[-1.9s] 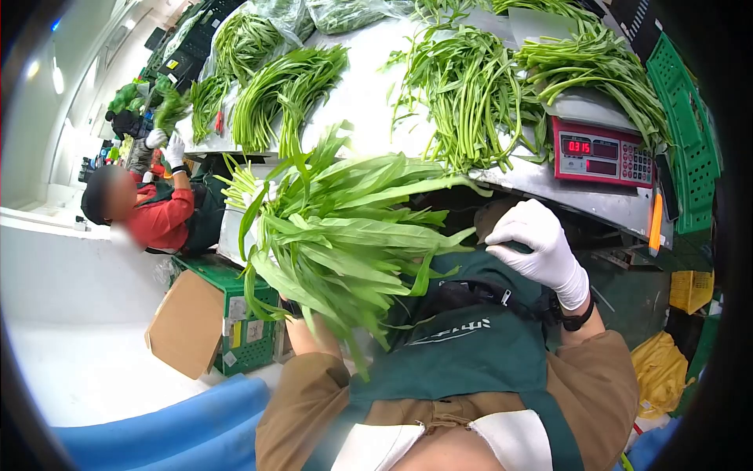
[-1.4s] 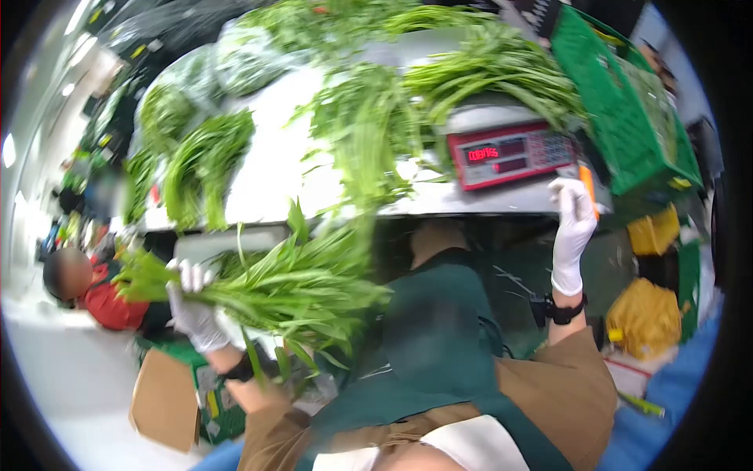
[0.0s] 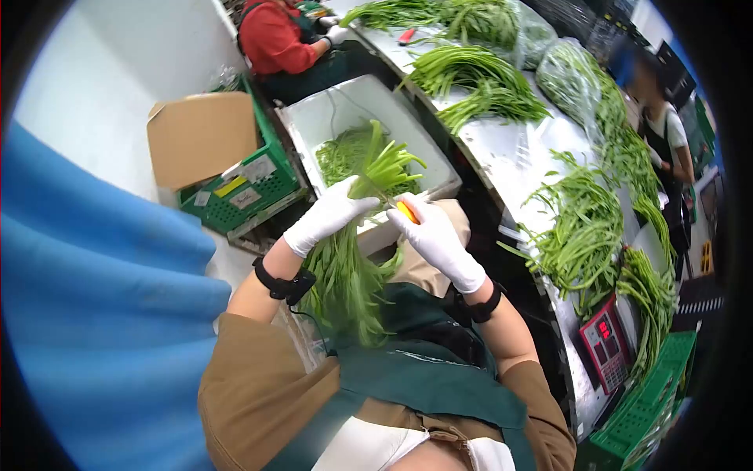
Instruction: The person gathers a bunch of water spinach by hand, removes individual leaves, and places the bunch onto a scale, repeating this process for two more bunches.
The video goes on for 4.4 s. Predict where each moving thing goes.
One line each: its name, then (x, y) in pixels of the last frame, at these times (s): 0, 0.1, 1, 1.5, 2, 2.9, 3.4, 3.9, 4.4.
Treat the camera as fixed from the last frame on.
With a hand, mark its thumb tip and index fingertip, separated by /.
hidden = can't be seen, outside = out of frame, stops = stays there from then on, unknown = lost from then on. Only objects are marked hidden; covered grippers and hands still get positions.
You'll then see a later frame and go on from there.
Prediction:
large bunch of water spinach: (353, 241) (338, 238) (317, 209) (320, 192) (462, 230) (535, 263) (516, 255) (535, 296) (504, 292)
orange-handled knife: (402, 208) (382, 199) (388, 150) (422, 167) (534, 288) (602, 404) (599, 402) (607, 402) (607, 402)
left hand: (376, 203)/(376, 194) (362, 202)/(361, 195) (336, 158)/(331, 148) (346, 148)/(339, 129) (462, 155)/(461, 137) (553, 180)/(555, 164) (520, 184)/(517, 163) (551, 270)/(556, 247) (527, 263)/(523, 242)
right hand: (393, 216)/(399, 209) (373, 201)/(383, 200) (376, 149)/(383, 157) (415, 164)/(416, 182) (537, 292)/(523, 283) (602, 400)/(611, 396) (606, 398)/(614, 391) (615, 332)/(624, 324) (497, 276)/(507, 239)

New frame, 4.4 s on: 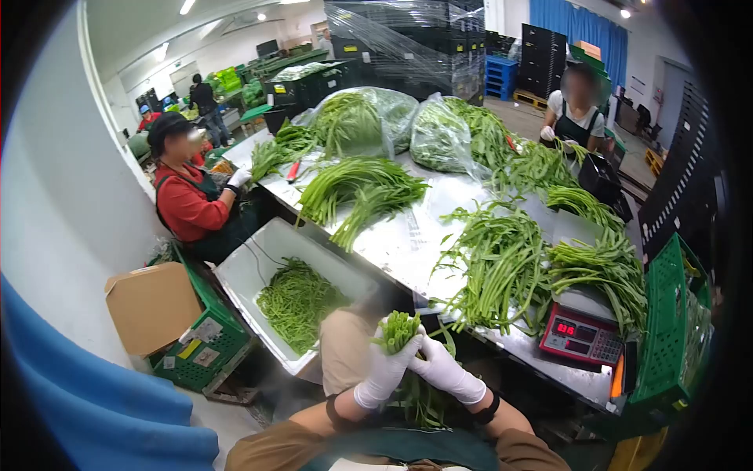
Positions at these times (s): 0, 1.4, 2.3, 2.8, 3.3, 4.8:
large bunch of water spinach: (412, 367) (421, 359) (420, 366) (416, 363) (420, 363) (428, 364)
left hand: (419, 338)/(408, 323) (424, 320)/(425, 311) (428, 344)/(441, 321) (424, 330)/(431, 316) (423, 343)/(431, 327) (427, 329)/(434, 314)
right hand: (400, 358)/(399, 326) (422, 337)/(416, 323) (419, 353)/(408, 334) (433, 347)/(434, 341) (439, 343)/(440, 335) (436, 341)/(421, 342)

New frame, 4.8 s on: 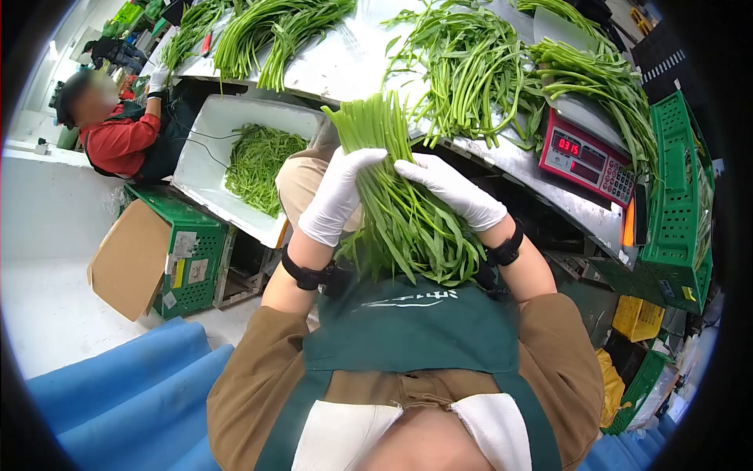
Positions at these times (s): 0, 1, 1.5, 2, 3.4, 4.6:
large bunch of water spinach: (397, 198) (392, 197) (391, 204) (392, 208) outside (314, 28)
left hand: (380, 150)/(387, 128) (377, 154)/(378, 133) (378, 157)/(371, 138) (391, 160)/(387, 140) (263, 111)/(219, 80) (385, 117)/(389, 107)
right hand: (397, 165)/(382, 170) (392, 164)/(380, 140) (375, 173)/(370, 148) (385, 173)/(377, 157) (278, 26)/(275, 25) (492, 174)/(493, 158)

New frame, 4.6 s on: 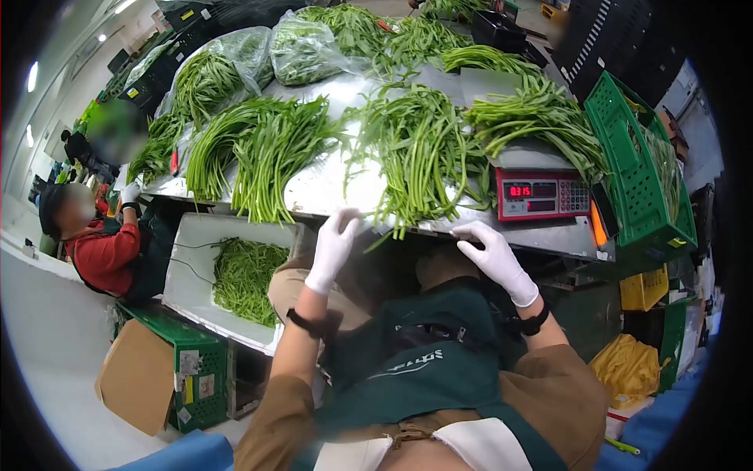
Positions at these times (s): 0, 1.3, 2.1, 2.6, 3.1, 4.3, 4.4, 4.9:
small bunch of water spinach stalks: hidden hidden (359, 95) (374, 120) (362, 93) (409, 214) (408, 214) (413, 203)
left hand: (355, 223)/(356, 212) (325, 166)/(319, 164) (328, 133)/(324, 125) (362, 136)/(351, 134) (336, 136)/(339, 134) (331, 247)/(343, 245) (317, 250)/(330, 249) (228, 270)/(213, 259)
right hand: (458, 248)/(455, 233) (453, 222)/(456, 196) (471, 240)/(471, 220) (480, 245)/(481, 224) (469, 239)/(463, 226) (371, 232)/(366, 225) (385, 221)/(380, 214) (376, 235)/(368, 223)

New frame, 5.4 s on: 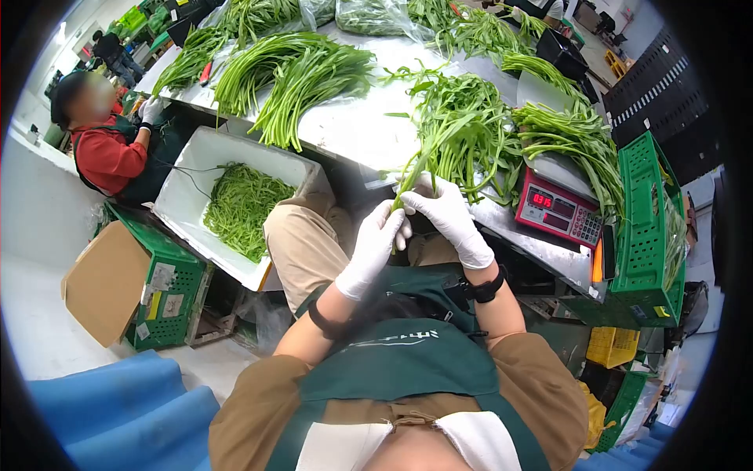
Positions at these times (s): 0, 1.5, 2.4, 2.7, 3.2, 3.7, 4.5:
small bunch of water spinach stalks: (426, 159) (381, 161) (401, 170) (396, 171) (398, 177) (398, 151) (406, 179)
left hand: (401, 212)/(410, 213) (392, 209)/(395, 196) (394, 215)/(395, 204) (382, 212)/(398, 218) (386, 212)/(401, 216) (382, 216)/(397, 213) (393, 224)/(404, 224)
right hand: (405, 199)/(403, 188) (399, 222)/(397, 210) (363, 224)/(358, 204) (411, 208)/(408, 205) (403, 230)/(405, 223) (363, 198)/(359, 177) (408, 249)/(408, 246)

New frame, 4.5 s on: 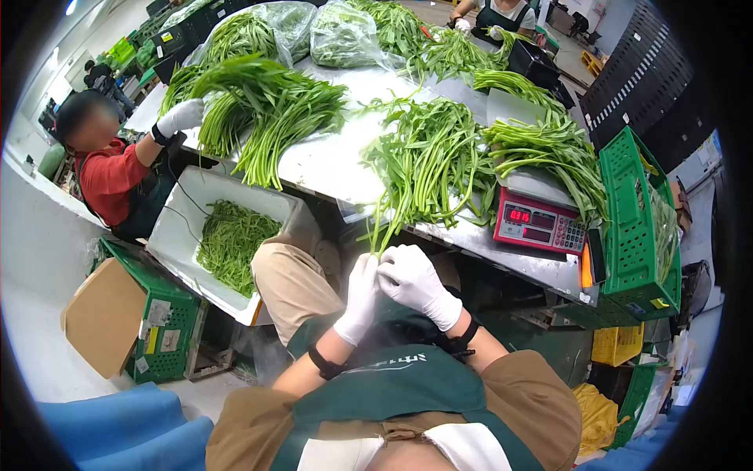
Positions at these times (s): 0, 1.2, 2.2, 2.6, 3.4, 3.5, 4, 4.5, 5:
small bunch of water spinach stalks: (379, 212) (392, 221) (366, 170) (374, 211) (384, 212) (388, 210) (383, 210) (369, 209) (347, 194)
left hand: (370, 255)/(381, 255) (388, 273)/(388, 256) (389, 275)/(393, 264) (371, 272)/(381, 262) (391, 276)/(400, 269) (394, 278)/(402, 270) (392, 259)/(403, 249) (386, 260)/(399, 254) (367, 252)/(375, 249)
right hand: (385, 279)/(385, 276) (396, 262)/(386, 251) (313, 223)/(303, 204) (463, 172)/(462, 125) (564, 184)/(568, 157) (567, 186)/(573, 160) (415, 296)/(413, 278) (388, 287)/(384, 263) (426, 207)/(434, 186)

